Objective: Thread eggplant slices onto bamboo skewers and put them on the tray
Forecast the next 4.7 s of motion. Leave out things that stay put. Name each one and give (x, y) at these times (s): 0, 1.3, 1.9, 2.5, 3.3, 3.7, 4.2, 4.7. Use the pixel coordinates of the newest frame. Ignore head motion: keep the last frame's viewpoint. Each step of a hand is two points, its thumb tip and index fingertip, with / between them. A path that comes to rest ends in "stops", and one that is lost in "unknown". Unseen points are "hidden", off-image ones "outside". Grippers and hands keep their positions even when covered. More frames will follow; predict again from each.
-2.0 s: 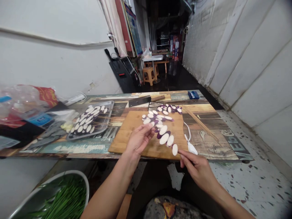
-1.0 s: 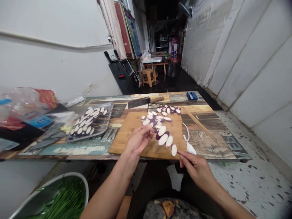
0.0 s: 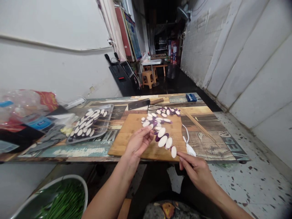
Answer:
bamboo skewer with eggplant slices: (166, 142) (165, 141) (162, 133) (165, 133) (156, 134) (147, 132) (97, 118) (91, 124)
oval eggplant slice: (151, 127) (157, 131) (152, 124) hidden hidden hidden hidden hidden
left hand: (150, 129)/(149, 127) (157, 132)/(155, 132) (154, 130)/(158, 129) (170, 140)/(172, 140) (158, 136)/(163, 138) (144, 133)/(151, 134) (101, 137)/(110, 135) (123, 145)/(129, 150)
right hand: (182, 159)/(175, 154) (181, 157)/(173, 152) (174, 150)/(169, 146) (173, 149)/(168, 144) (168, 156)/(165, 154) (162, 153)/(161, 150) (115, 125)/(117, 127) (101, 119)/(105, 121)

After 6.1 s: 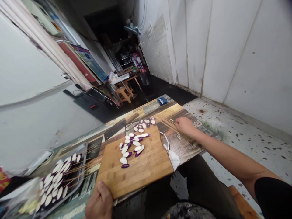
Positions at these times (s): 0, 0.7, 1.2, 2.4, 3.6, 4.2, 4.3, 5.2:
bamboo skewer: hidden hidden (170, 122) (137, 129) (122, 164) (123, 162) stops
oval eggplant slice: (124, 161) (124, 161) (124, 161) (123, 160) (109, 156) stops
left hand: (102, 184)/(107, 190) (103, 184)/(107, 193) (103, 185)/(109, 195) (124, 158)/(125, 155) (106, 158)/(108, 157) stops
right hand: (176, 123)/(177, 126) (177, 124)/(179, 125) (177, 120)/(178, 121) (141, 135)/(139, 134) (136, 165)/(128, 163) stops

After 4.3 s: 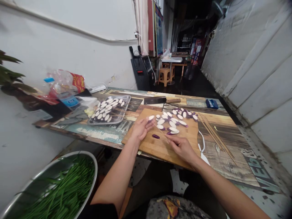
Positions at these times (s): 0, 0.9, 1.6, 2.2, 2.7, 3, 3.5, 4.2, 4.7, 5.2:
bamboo skewer: (161, 131) (160, 131) (161, 131) (163, 132) (173, 126) (181, 134) (193, 129) (175, 136) (168, 135) (168, 135)
oval eggplant slice: (151, 118) (151, 118) (152, 117) (154, 119) (173, 128) (181, 136) (193, 130) (182, 141) (175, 143) (174, 142)
oval eggplant slice: (160, 127) (160, 127) (160, 127) (160, 127) (160, 127) (160, 127) (161, 126) (156, 122) stops
left hand: (149, 118)/(150, 118) (150, 118)/(149, 119) (151, 118)/(151, 118) (152, 119)/(151, 120) (171, 131)/(171, 128) (179, 143)/(176, 135) (162, 130)/(163, 124) (161, 124)/(160, 119) (156, 121)/(157, 119) (157, 122)/(158, 120)
right hand: (170, 141)/(164, 135) (170, 142)/(164, 136) (170, 141)/(164, 135) (170, 142)/(164, 135) (174, 135)/(171, 133) (182, 141)/(176, 139) (193, 138)/(186, 136) (186, 151)/(180, 149) (181, 152)/(175, 149) (180, 151)/(175, 147)

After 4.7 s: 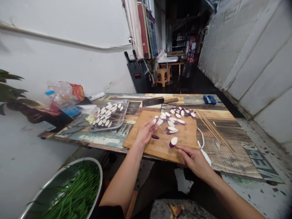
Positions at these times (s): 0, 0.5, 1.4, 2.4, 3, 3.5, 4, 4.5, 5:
bamboo skewer: (167, 135) (166, 135) (166, 135) (167, 135) (167, 132) (175, 131) (179, 132) (171, 137) (169, 137)
oval eggplant slice: (173, 142) (173, 142) (172, 141) (173, 141) (173, 137) (179, 133) (184, 134) (177, 140) (177, 141)
oval eggplant slice: (154, 122) (155, 123) (155, 123) (156, 121) (158, 122) (172, 131) (178, 131) (170, 138) (170, 139)
left hand: (154, 122)/(155, 120) (155, 123)/(156, 121) (155, 123)/(155, 122) (156, 122)/(156, 121) (160, 123)/(158, 122) (157, 123)/(157, 120) (166, 123)/(161, 125) (163, 124)/(162, 121) (158, 121)/(156, 118)
right hand: (179, 150)/(174, 148) (179, 149)/(174, 147) (179, 150)/(173, 146) (179, 150)/(173, 145) (179, 148)/(172, 143) (185, 143)/(179, 138) (189, 144)/(184, 140) (183, 149)/(177, 145) (183, 152)/(177, 147)

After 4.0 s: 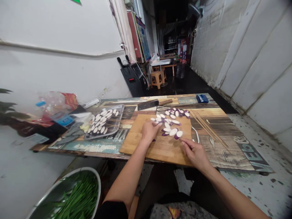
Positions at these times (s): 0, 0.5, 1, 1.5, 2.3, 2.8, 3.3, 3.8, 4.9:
bamboo skewer: (173, 132) (166, 138) (165, 139) (163, 140) (163, 140) (163, 138) (163, 139) (163, 139) (165, 136)
oval eggplant slice: (179, 134) (172, 141) (172, 141) (169, 143) (169, 143) (169, 141) (169, 142) (170, 142) (170, 138)
oval eggplant slice: (173, 132) (166, 139) (165, 140) (163, 142) (163, 142) (163, 140) (163, 141) (163, 141) (164, 137)
oval eggplant slice: (155, 124) (154, 125) (150, 124) (152, 123) (151, 121) (151, 120) (151, 120) (152, 121) (162, 129)
left hand: (161, 124)/(157, 127) (157, 126)/(157, 123) (152, 124)/(151, 121) (151, 123)/(152, 121) (150, 123)/(150, 123) (149, 122)/(150, 122) (149, 123)/(150, 122) (150, 123)/(151, 122) (162, 130)/(162, 130)
right hand: (183, 143)/(179, 140) (178, 149)/(173, 145) (178, 152)/(172, 147) (177, 152)/(170, 148) (176, 152)/(169, 147) (176, 151)/(170, 147) (177, 151)/(170, 147) (177, 152)/(170, 147) (175, 147)/(170, 142)

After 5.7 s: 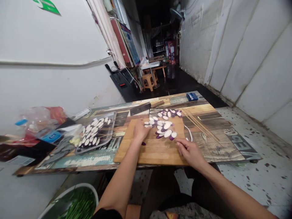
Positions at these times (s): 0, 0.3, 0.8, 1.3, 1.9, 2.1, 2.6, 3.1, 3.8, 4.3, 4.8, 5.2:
bamboo skewer: (167, 133) (166, 135) (160, 141) (161, 141) (161, 141) (160, 141) (161, 140) (163, 132) (158, 136) (159, 136) (173, 125) (172, 127)
oval eggplant slice: (173, 136) (172, 137) (167, 143) (167, 143) (167, 143) (167, 143) (168, 142) (169, 135) (163, 139) (163, 139) (178, 129) (177, 130)
oval eggplant slice: (167, 133) (166, 135) (160, 142) (161, 142) (161, 142) (161, 142) (162, 142) (163, 134) (157, 138) (157, 138) (173, 126) (171, 128)
oval eggplant slice: (167, 125) (164, 128) (157, 135) (157, 134) (158, 134) (157, 134) (159, 133) (162, 125) hidden hidden (174, 119) (172, 121)
oval eggplant slice: (148, 126) (147, 128) (146, 125) (145, 125) (146, 125) (146, 126) (150, 127) (156, 125) hidden hidden (168, 117) (165, 119)
left hand: (152, 126)/(143, 119) (150, 128)/(149, 127) (147, 126)/(147, 125) (147, 126)/(147, 125) (147, 126)/(147, 125) (147, 126)/(147, 124) (151, 126)/(150, 125) (152, 128)/(153, 125) (154, 129)/(156, 127) (157, 130)/(158, 128) (135, 134)/(136, 133) (134, 136)/(137, 135)
right hand: (178, 143)/(174, 141) (178, 145)/(172, 142) (174, 151)/(168, 148) (174, 151)/(168, 148) (174, 151)/(168, 148) (174, 151)/(168, 148) (175, 151)/(168, 147) (174, 144)/(169, 140) (169, 148)/(163, 148) (169, 149)/(162, 145) (182, 136)/(178, 136) (180, 141)/(178, 136)

